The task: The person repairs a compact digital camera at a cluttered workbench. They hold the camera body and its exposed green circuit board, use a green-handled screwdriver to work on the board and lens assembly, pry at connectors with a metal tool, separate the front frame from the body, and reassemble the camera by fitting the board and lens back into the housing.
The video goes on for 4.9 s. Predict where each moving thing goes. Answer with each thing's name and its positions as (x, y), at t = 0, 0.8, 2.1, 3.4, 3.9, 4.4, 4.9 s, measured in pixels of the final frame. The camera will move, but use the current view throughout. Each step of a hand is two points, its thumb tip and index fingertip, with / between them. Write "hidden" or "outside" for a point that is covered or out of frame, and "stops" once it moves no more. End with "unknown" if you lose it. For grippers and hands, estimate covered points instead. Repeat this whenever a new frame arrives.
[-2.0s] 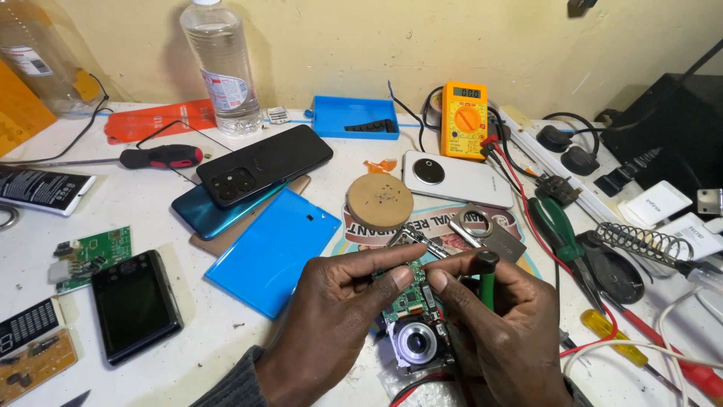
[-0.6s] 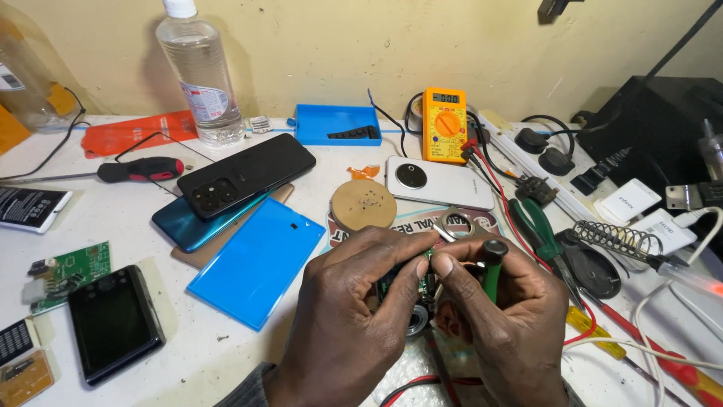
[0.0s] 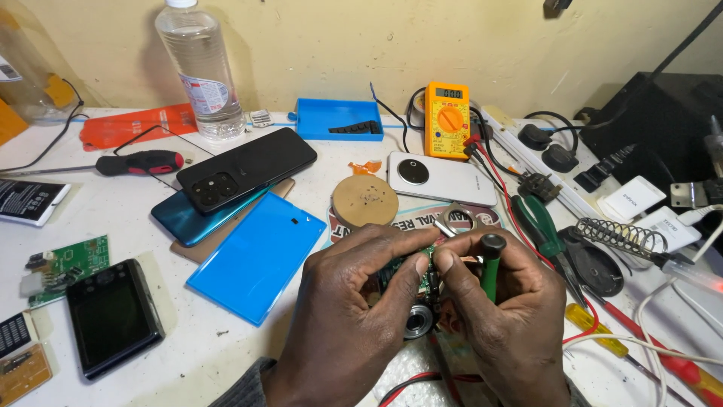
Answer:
camera assembly with green circuit board and lens: (418, 292) (421, 293) (417, 296) (418, 296) (418, 297) (411, 300) (409, 304)
green-handled precision screwdriver: (490, 275) (492, 271) (485, 280) (488, 276) (480, 276) (488, 278) (495, 289)
right hand: (445, 251)/(444, 262) (444, 252)/(449, 259) (440, 258)/(447, 267) (442, 255)/(443, 266) (441, 257)/(444, 265) (443, 263)/(444, 257) (445, 268)/(448, 260)

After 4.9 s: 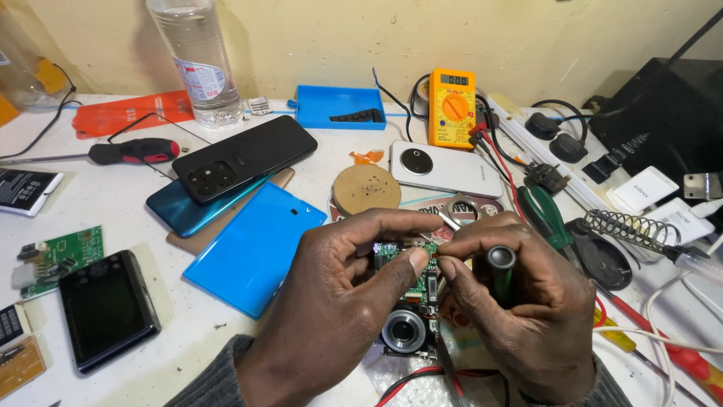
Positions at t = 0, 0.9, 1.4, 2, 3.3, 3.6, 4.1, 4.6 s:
camera assembly with green circuit board and lens: (410, 297) (416, 306) (419, 307) (417, 288) (416, 281) (416, 282) (415, 281) (411, 286)
green-handled precision screwdriver: (500, 283) (508, 284) (514, 281) (565, 230) (545, 253) (544, 253) (537, 261) (530, 275)
left hand: (426, 254)/(445, 226) (437, 260)/(452, 230) (432, 260)/(457, 245) (413, 234)/(431, 224) (400, 236)/(416, 221) (399, 236)/(415, 223) (397, 234)/(412, 220) (393, 237)/(410, 226)
right hand: (448, 261)/(451, 252) (462, 272)/(460, 262) (458, 262)/(455, 259) (540, 229)/(543, 219) (515, 243)/(509, 234) (516, 243)/(507, 233) (502, 262)/(503, 241) (504, 289)/(502, 259)

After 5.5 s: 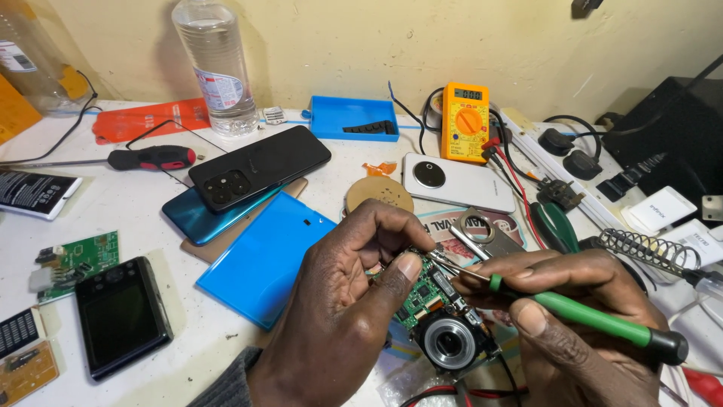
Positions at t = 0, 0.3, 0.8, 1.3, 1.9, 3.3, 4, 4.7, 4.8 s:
camera assembly with green circuit board and lens: (433, 309) (431, 310) (432, 309) (430, 309) (428, 312) (452, 359) (449, 370) stops
left hand: (415, 257)/(431, 249) (416, 259)/(429, 249) (414, 259)/(432, 249) (414, 259)/(428, 249) (411, 260)/(427, 253) (452, 308)/(441, 269) (453, 330)/(453, 284) (456, 329)/(443, 283) (456, 329)/(444, 284)
right hand: (525, 316)/(526, 287) (522, 315)/(523, 287) (517, 312)/(519, 288) (512, 314)/(516, 289) (504, 316)/(508, 295) (482, 316)/(510, 267) (479, 328)/(499, 278) stops

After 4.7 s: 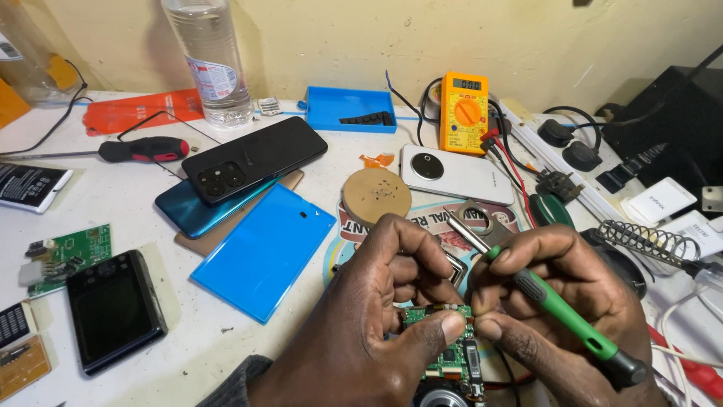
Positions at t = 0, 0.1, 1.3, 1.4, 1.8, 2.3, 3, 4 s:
green-handled precision screwdriver: (542, 294) (543, 296) (538, 302) (538, 305) (538, 302) (537, 298) (538, 296) (528, 302)

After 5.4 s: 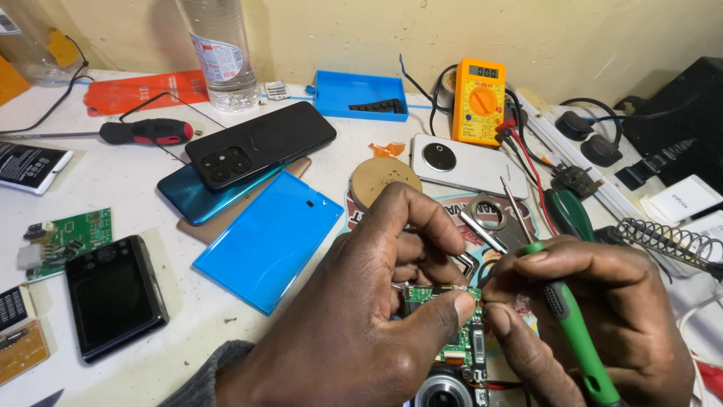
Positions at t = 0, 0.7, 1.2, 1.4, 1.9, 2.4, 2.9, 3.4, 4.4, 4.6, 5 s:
camera assembly with green circuit board and lens: (450, 350) (450, 351) (457, 333) (462, 317) (454, 295) (438, 265) (459, 267) (456, 269) (450, 273) (453, 267) (455, 267)
green-handled precision screwdriver: (559, 302) (553, 313) (590, 289) (580, 282) (546, 258) (508, 270) (540, 270) (537, 270) (532, 273) (538, 274) (538, 273)
left hand: (468, 294)/(456, 253) (470, 292)/(458, 252) (467, 281)/(450, 242) (465, 272)/(448, 232) (427, 271)/(429, 244) (404, 288)/(393, 256) (405, 294)/(401, 266) (400, 290)/(402, 266) (393, 286)/(391, 267) (390, 290)/(381, 240) (406, 299)/(408, 281)
right hand: (500, 309)/(538, 264) (505, 318)/(536, 273) (518, 292)/(568, 255) (509, 279)/(550, 245) (472, 276)/(506, 224) (450, 278)/(466, 243) (472, 283)/(506, 230) (470, 284)/(500, 228) (462, 293)/(504, 234) (467, 286)/(509, 233) (468, 283)/(507, 234)

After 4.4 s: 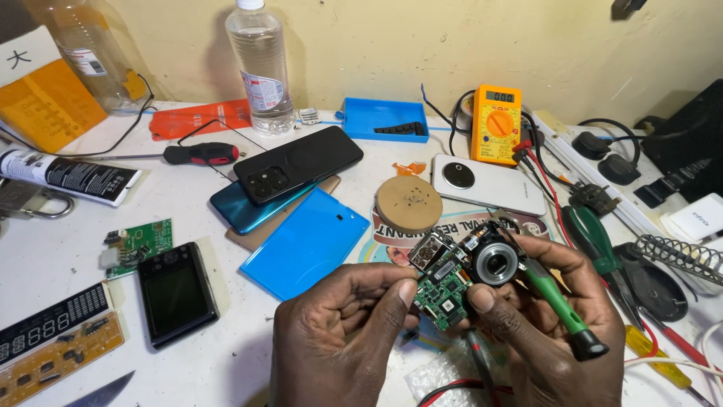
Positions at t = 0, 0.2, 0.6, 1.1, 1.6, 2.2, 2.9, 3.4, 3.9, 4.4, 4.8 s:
left hand: (414, 285)/(412, 270) (411, 286)/(404, 246) (426, 296)/(427, 280) (418, 290)/(413, 269) (417, 285)/(421, 270) (415, 288)/(417, 273) (412, 285)/(409, 274) (412, 286)/(413, 277) (416, 292)/(418, 280) (410, 287)/(410, 279) (411, 291)/(407, 281)

